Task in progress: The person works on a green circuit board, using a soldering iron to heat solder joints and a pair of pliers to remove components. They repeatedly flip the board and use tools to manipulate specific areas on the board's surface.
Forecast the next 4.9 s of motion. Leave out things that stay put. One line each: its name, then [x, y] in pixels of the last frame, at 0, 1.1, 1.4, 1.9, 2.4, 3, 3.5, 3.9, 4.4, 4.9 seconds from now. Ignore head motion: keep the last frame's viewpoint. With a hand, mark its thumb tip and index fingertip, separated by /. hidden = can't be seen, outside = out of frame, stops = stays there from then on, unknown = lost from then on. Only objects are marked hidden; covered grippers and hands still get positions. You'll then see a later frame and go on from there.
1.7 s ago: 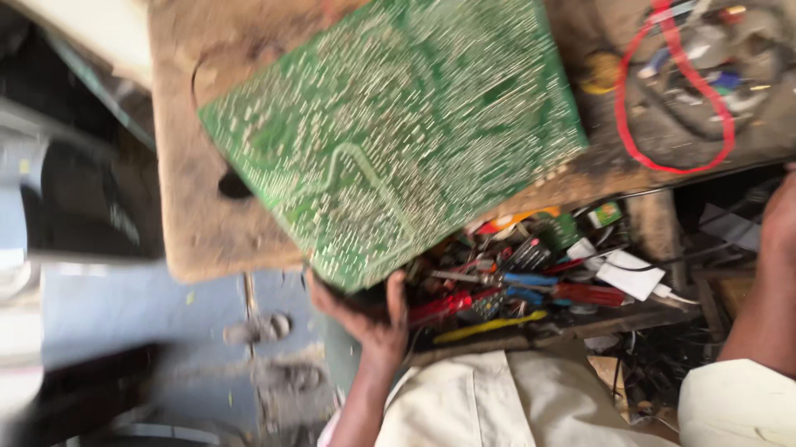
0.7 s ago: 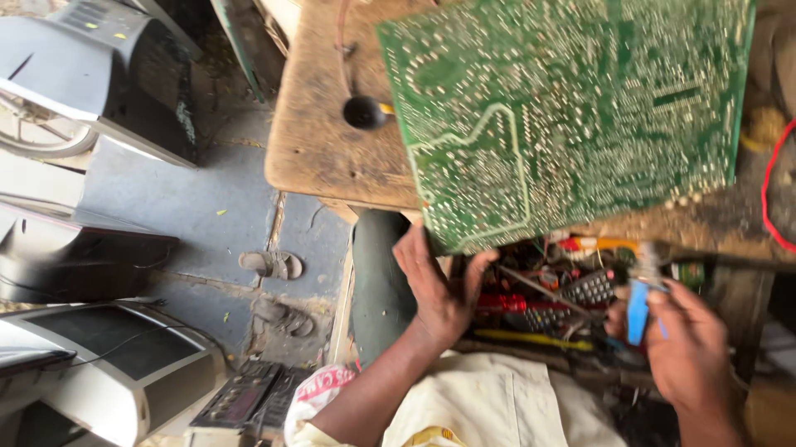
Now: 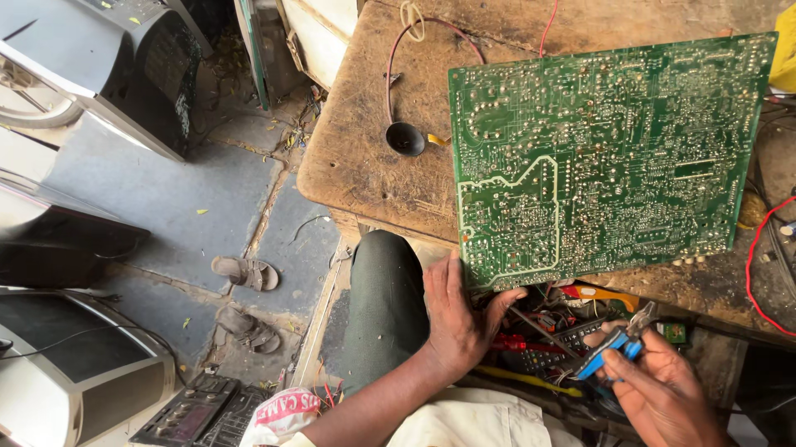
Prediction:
blue-handled cutting pliers: [618, 344] [714, 332] [697, 331] [622, 255] [567, 213] [555, 212] [557, 217] [627, 296] [648, 329] [666, 332]
right hand: [615, 356]/[608, 328] [685, 308]/[697, 308] [677, 312]/[695, 303] [590, 277]/[602, 234] [538, 242]/[546, 193] [530, 241]/[540, 192] [527, 238]/[543, 194] [625, 289]/[601, 276] [636, 332]/[638, 315] [636, 324]/[656, 322]

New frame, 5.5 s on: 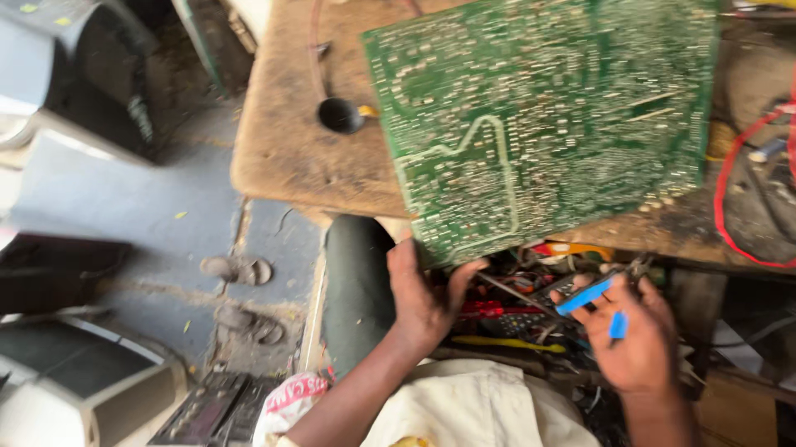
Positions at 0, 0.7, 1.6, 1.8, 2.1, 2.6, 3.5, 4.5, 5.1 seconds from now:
blue-handled cutting pliers: [608, 292] [561, 205] [519, 188] [517, 188] [515, 189] [533, 205] [633, 271] [593, 288] [514, 258]
left hand: [479, 265]/[435, 234] [482, 262]/[426, 223] [482, 262]/[416, 223] [483, 263]/[416, 222] [483, 264]/[417, 226] [481, 262]/[421, 224] [481, 263]/[431, 226] [481, 264]/[441, 229] [478, 265]/[436, 231]
right hand: [619, 281]/[613, 278] [527, 230]/[536, 179] [489, 215]/[508, 171] [486, 213]/[511, 172] [485, 213]/[514, 174] [506, 229]/[526, 188] [617, 272]/[622, 271] [614, 270]/[581, 272] [494, 262]/[519, 225]

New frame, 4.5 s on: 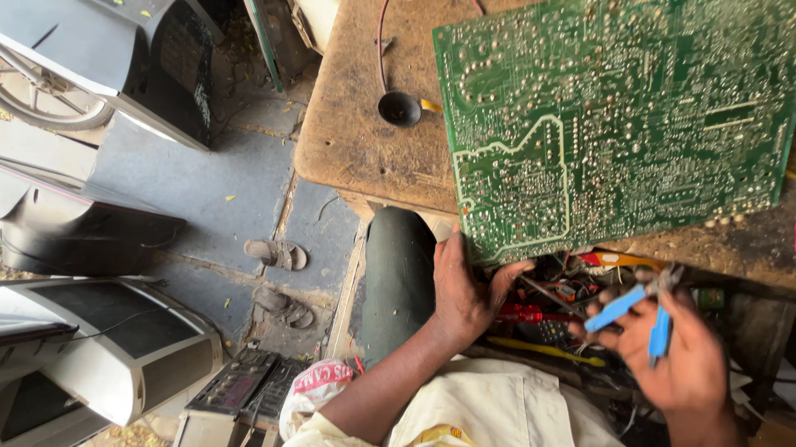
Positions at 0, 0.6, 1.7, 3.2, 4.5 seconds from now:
blue-handled cutting pliers: [644, 304] [562, 264] [533, 248] [598, 319] [593, 302]
left hand: [526, 267]/[487, 228] [522, 268]/[482, 230] [514, 271]/[457, 229] [524, 269]/[483, 234] [526, 266]/[485, 225]
right hand: [669, 288]/[631, 286] [540, 266]/[571, 231] [506, 246]/[541, 216] [592, 324]/[591, 303] [573, 299]/[586, 253]

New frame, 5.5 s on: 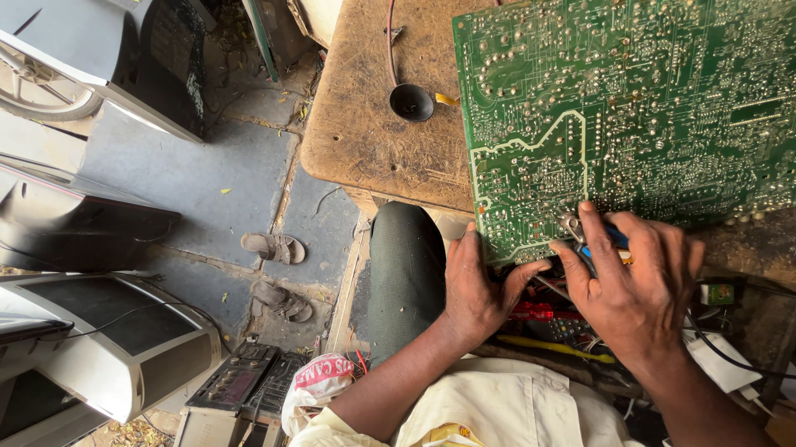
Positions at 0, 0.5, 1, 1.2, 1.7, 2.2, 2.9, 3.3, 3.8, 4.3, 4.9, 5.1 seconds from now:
blue-handled cutting pliers: [592, 240] [586, 237] [578, 237] [577, 237] [576, 235] [586, 226] [577, 231] [559, 274] [659, 323] [661, 299] [658, 292] [665, 287]
left hand: [541, 268]/[497, 224] [541, 267]/[500, 222] [541, 267]/[492, 223] [539, 270]/[490, 225] [536, 270]/[479, 229] [542, 269]/[495, 226] [540, 269]/[497, 227] [528, 269]/[479, 226] [544, 268]/[504, 232] stops
right hand: [557, 247]/[585, 209] [553, 246]/[579, 205] [549, 239]/[580, 204] [550, 244]/[582, 202] [548, 246]/[580, 204] [566, 243]/[582, 205] [544, 244]/[587, 218] [543, 294]/[556, 248] [675, 303]/[647, 294] [663, 299]/[650, 279] [658, 291]/[651, 281] [659, 288]/[652, 273]

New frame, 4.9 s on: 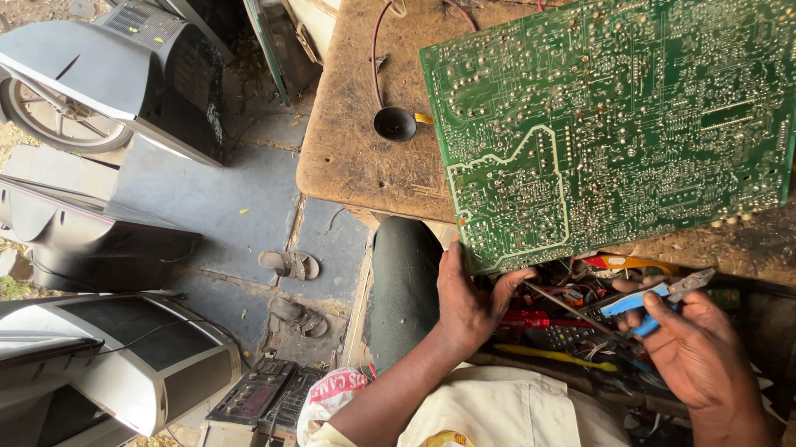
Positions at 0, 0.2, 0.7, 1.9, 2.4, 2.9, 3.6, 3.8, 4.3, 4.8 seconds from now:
blue-handled cutting pliers: [654, 298] [661, 293] [678, 303] [557, 224] [550, 216] [539, 215] [538, 214] [540, 215] [541, 231] [539, 227]
left hand: [528, 272]/[488, 236] [529, 273]/[488, 236] [528, 272]/[487, 237] [529, 274]/[475, 232] [529, 276]/[467, 230] [529, 277]/[465, 231] [530, 275]/[475, 225] [530, 276]/[471, 226] [526, 274]/[481, 225] [525, 273]/[486, 232]
right hand: [654, 296]/[647, 286] [655, 293]/[648, 279] [671, 296]/[663, 283] [523, 233]/[550, 196] [516, 236]/[541, 194] [514, 234]/[546, 195] [520, 235]/[539, 191] [522, 236]/[539, 190] [533, 247]/[540, 206] [531, 250]/[536, 204]

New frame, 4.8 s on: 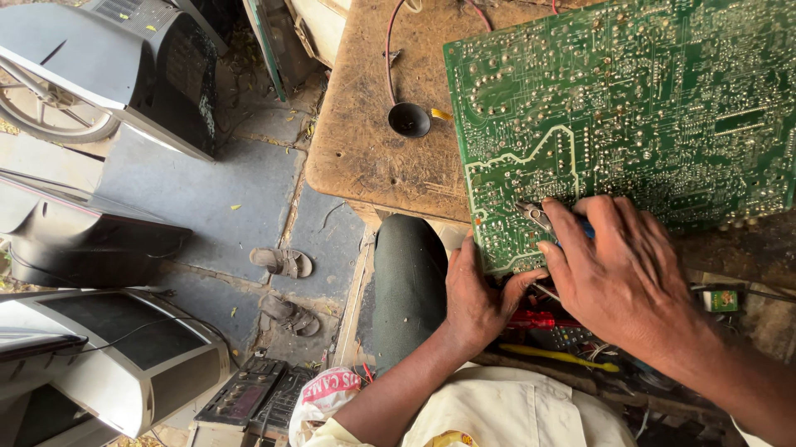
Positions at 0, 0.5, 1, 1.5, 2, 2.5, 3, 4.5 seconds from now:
blue-handled cutting pliers: [557, 227] [558, 244] [556, 243] [582, 277] [605, 336] [617, 327] [614, 321] [617, 296]
left hand: [538, 274]/[500, 232] [541, 276]/[500, 236] [537, 275]/[498, 233] [540, 274]/[498, 231] [542, 274]/[499, 236] [542, 273]/[502, 237] [544, 274]/[501, 236] [478, 252]/[482, 229]
right hand: [548, 251]/[554, 204] [552, 254]/[559, 220] [547, 248]/[548, 232] [574, 305]/[556, 259] [613, 325]/[570, 311] [625, 320]/[589, 302] [595, 320]/[615, 287] [609, 305]/[623, 293]

